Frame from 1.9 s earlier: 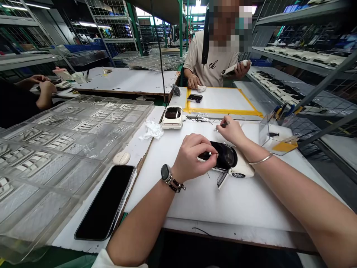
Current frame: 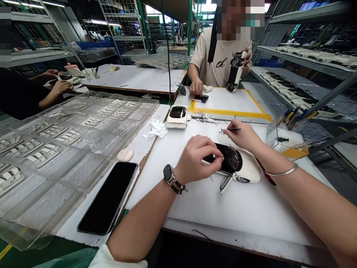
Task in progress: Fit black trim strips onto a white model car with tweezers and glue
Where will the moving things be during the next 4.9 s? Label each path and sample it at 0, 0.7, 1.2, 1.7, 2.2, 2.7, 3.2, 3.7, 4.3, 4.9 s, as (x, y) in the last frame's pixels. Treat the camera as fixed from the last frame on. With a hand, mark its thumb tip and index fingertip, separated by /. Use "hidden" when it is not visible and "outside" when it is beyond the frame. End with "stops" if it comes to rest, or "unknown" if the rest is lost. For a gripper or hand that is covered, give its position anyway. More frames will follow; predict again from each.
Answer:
black tweezers: (234, 130) (230, 127) (230, 126) (231, 126) (233, 127) (232, 129) (259, 137) (273, 157) (272, 153) (268, 154)
left hand: (220, 155)/(222, 159) (219, 155)/(221, 157) (220, 155)/(221, 158) (221, 156)/(221, 158) (220, 155)/(222, 158) (220, 155)/(221, 159) (220, 155)/(222, 157) (216, 151)/(222, 151) (222, 156)/(225, 157) (224, 159)/(223, 161)
right hand: (225, 131)/(229, 131) (224, 128)/(227, 128) (223, 128)/(227, 128) (224, 129)/(228, 128) (225, 131)/(229, 130) (224, 132)/(228, 131) (238, 134)/(247, 138) (254, 154)/(264, 159) (262, 151)/(268, 157) (259, 153)/(266, 157)

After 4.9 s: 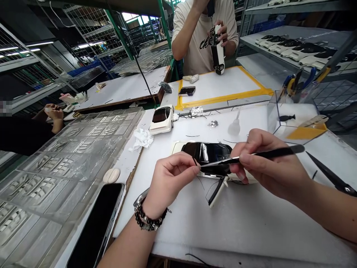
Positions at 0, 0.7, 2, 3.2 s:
thin black trim strip: (196, 162) (197, 162) (202, 172) (201, 163)
left hand: (200, 169)/(198, 173) (201, 170)/(200, 173) (199, 175)/(204, 173) (203, 171)/(204, 159)
right hand: (240, 157)/(253, 160) (245, 146)/(255, 151) (245, 154)/(256, 157) (253, 149)/(263, 153)

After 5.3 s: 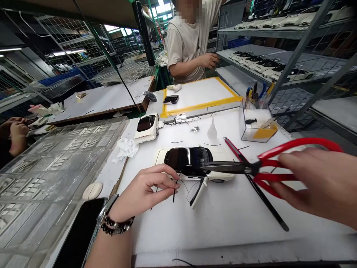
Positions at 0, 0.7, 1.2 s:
red-handled scissors: hidden (229, 165) (226, 174)
thin black trim strip: (175, 192) (171, 185) (174, 185)
left hand: (174, 187)/(178, 194) (170, 184)/(173, 186) (175, 188)/(175, 191)

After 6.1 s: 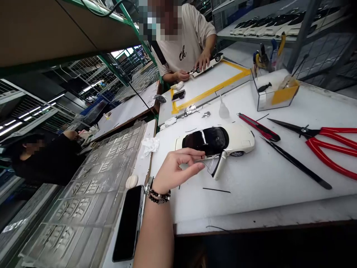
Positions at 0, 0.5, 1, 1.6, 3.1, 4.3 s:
translucent glue bottle: (224, 110) (224, 110) (224, 110) (216, 101) (212, 138) (232, 94)
left hand: (204, 165)/(197, 176) (204, 164)/(197, 175) (204, 164)/(195, 176) (199, 160)/(193, 175) (184, 142)/(187, 163) (184, 143)/(183, 166)

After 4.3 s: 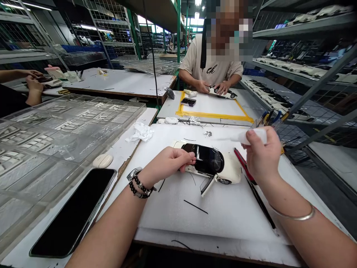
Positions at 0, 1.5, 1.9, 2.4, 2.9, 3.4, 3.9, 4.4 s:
black tweezers: (262, 205) (283, 167) (231, 156) (231, 159) (228, 163) (229, 163) (228, 164) (225, 165)
translucent glue bottle: (252, 136) (227, 134) stops
left hand: (196, 153)/(184, 174) (202, 227)/(197, 194) (205, 235)/(198, 197) (194, 166)/(191, 149) (199, 166)/(202, 148) stops
right hand: (248, 132)/(251, 138) (258, 164)/(265, 165) (211, 162)/(221, 163) (213, 164)/(222, 165) (212, 166)/(221, 167) (213, 166)/(223, 167) (213, 167)/(221, 168) (211, 167)/(218, 167)

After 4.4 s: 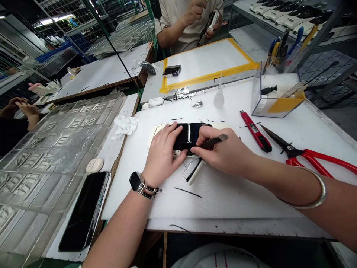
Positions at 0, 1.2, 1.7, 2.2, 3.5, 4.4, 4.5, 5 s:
black tweezers: (210, 144) (209, 144) (206, 145) (209, 146) (192, 139) (200, 136) (201, 136) (200, 140)
right hand: (196, 148)/(202, 147) (196, 148)/(204, 150) (194, 149)/(200, 151) (196, 149)/(202, 151) (193, 148)/(190, 149) (191, 144)/(196, 142) (192, 145)/(195, 143) (193, 148)/(194, 146)

